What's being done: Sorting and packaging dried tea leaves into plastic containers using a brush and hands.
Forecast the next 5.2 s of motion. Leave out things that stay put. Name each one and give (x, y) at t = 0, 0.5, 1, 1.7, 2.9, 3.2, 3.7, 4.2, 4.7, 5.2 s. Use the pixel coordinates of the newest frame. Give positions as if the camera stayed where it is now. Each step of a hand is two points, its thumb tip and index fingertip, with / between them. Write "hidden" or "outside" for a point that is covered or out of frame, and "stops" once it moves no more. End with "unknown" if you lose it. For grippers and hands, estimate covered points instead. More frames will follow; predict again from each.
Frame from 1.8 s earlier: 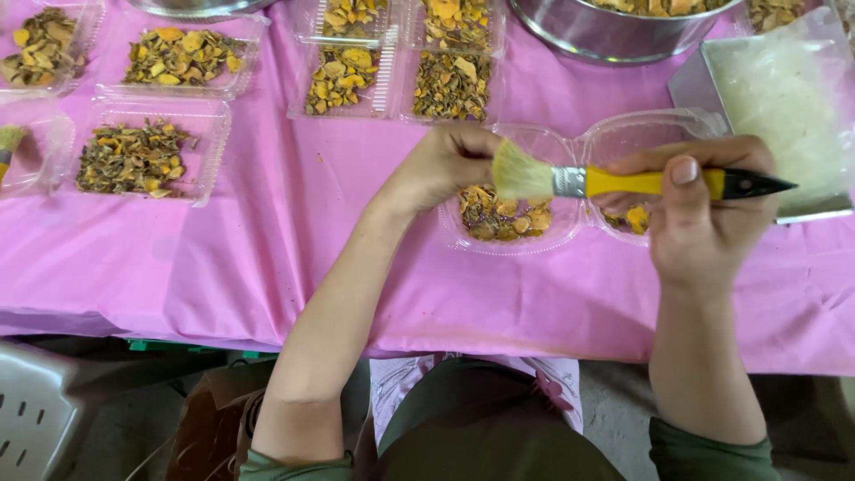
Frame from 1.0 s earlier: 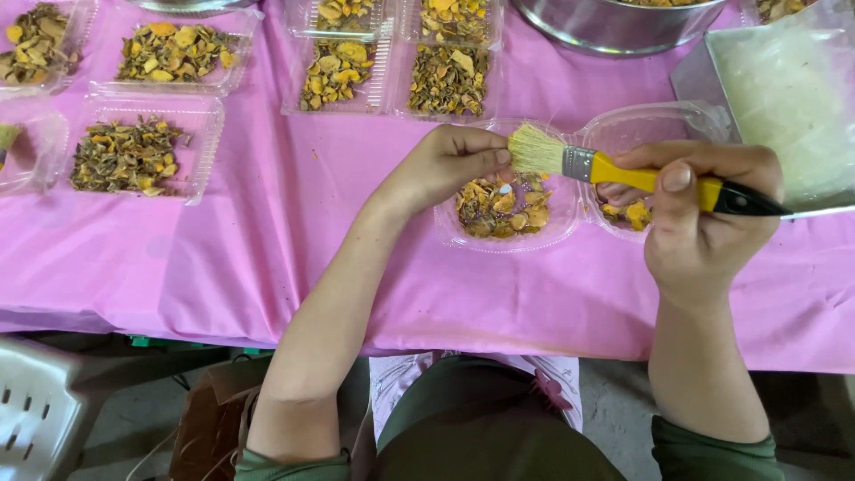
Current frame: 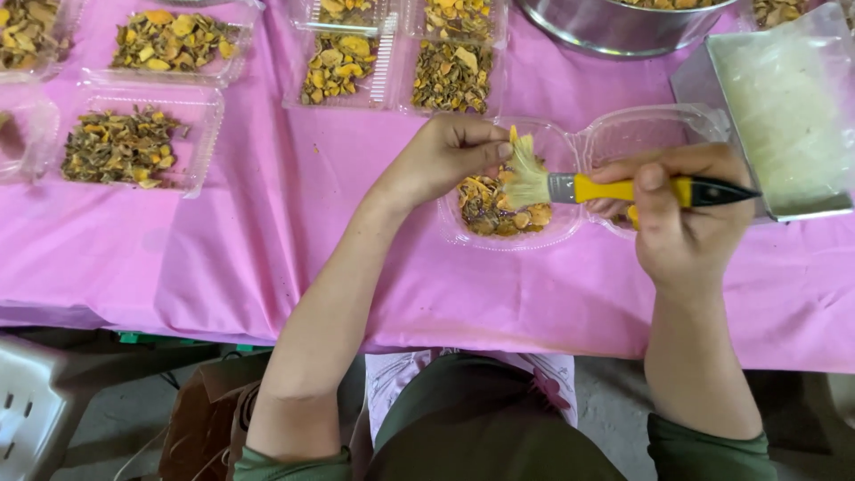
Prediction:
yellow-handled paintbrush: (615, 190) (646, 161) (606, 195) (597, 179) (763, 140) (740, 142) (654, 159) (648, 166) (630, 183) (587, 176)
dried yellow leaf piece: hidden hidden hidden hidden hidden hidden (513, 164) (516, 159) (509, 147) (502, 134)
left hand: (514, 154)/(490, 178) (508, 163)/(516, 166) (514, 154)/(497, 180) (498, 154)/(470, 170) (525, 162)/(524, 169) (526, 158)/(518, 173) (495, 174)/(497, 176) (504, 169)/(500, 175) (500, 143)/(497, 118) (496, 135)/(488, 117)
right hand: (671, 170)/(649, 165) (702, 153)/(701, 143) (637, 171)/(631, 162) (625, 163)/(618, 161) (837, 131)/(786, 122) (797, 130)/(769, 129) (687, 136)/(684, 138) (704, 160)/(705, 145) (669, 194)/(675, 175) (592, 177)/(601, 167)

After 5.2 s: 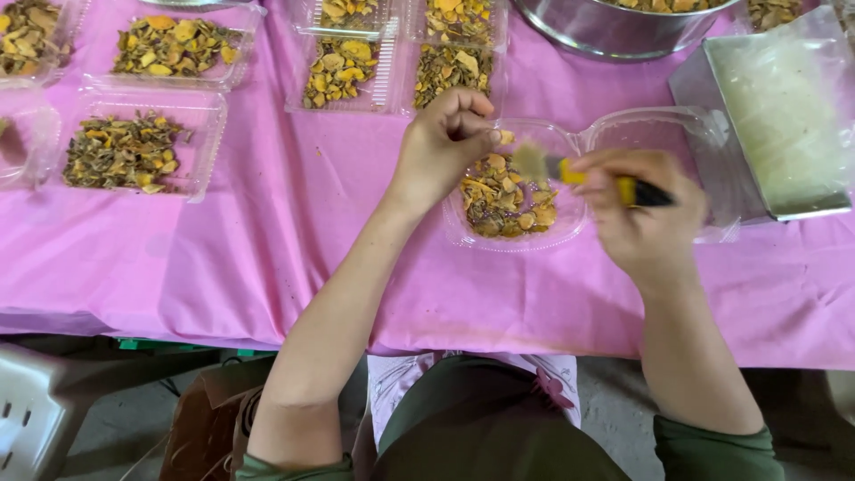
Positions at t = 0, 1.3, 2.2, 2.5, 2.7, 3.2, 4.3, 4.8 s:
yellow-handled paintbrush: (590, 178) (634, 175) (589, 186) (589, 191) (609, 177) outside (624, 186) (645, 182)
dried yellow leaf piece: (505, 136) (514, 129) (502, 119) (503, 122) hidden hidden hidden hidden
left hand: (499, 137)/(491, 119) (503, 138)/(520, 123) (497, 125)/(504, 120) (497, 127)/(503, 122) (500, 127)/(506, 128) (608, 155)/(637, 155) (521, 143)/(509, 165) (509, 155)/(493, 171)
right hand: (596, 178)/(605, 168) (688, 179)/(694, 156) (623, 180)/(622, 165) (622, 182)/(621, 167) (644, 180)/(628, 163) outside (643, 180)/(643, 172) (678, 190)/(656, 172)

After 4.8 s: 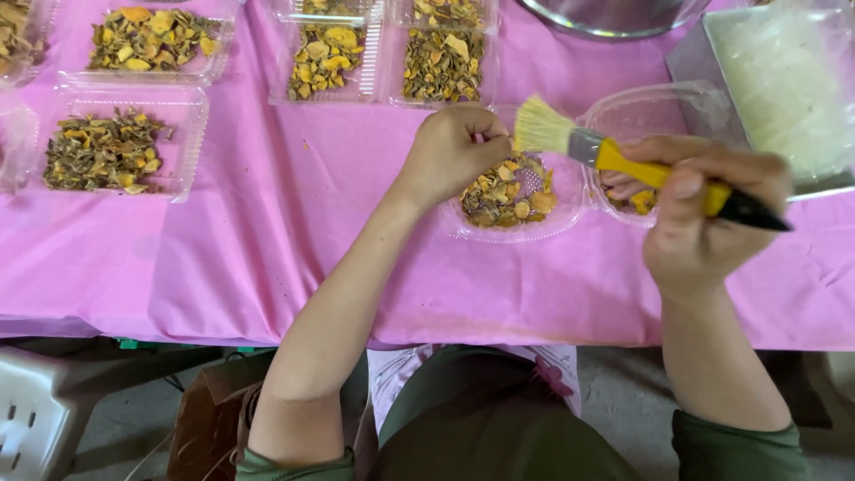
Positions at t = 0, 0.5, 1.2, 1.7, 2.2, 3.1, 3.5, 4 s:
yellow-handled paintbrush: (639, 168) (619, 172) (623, 171) (612, 176) (594, 182) (730, 99) (614, 143) (599, 158)
dried yellow leaf piece: (514, 143) (507, 131) (516, 133) (501, 126) hidden hidden hidden hidden
left hand: (500, 143)/(484, 160) (501, 134)/(483, 154) (510, 133)/(497, 159) (503, 130)/(501, 146) (495, 128)/(490, 147) (489, 183)/(501, 191) (491, 153)/(489, 165) (479, 130)/(479, 141)
right hand: (673, 176)/(651, 157) (642, 168)/(642, 155) (664, 166)/(652, 154) (642, 175)/(624, 160) (621, 191)/(618, 170) (790, 95)/(748, 81) (638, 122)/(629, 126) (632, 171)/(613, 150)

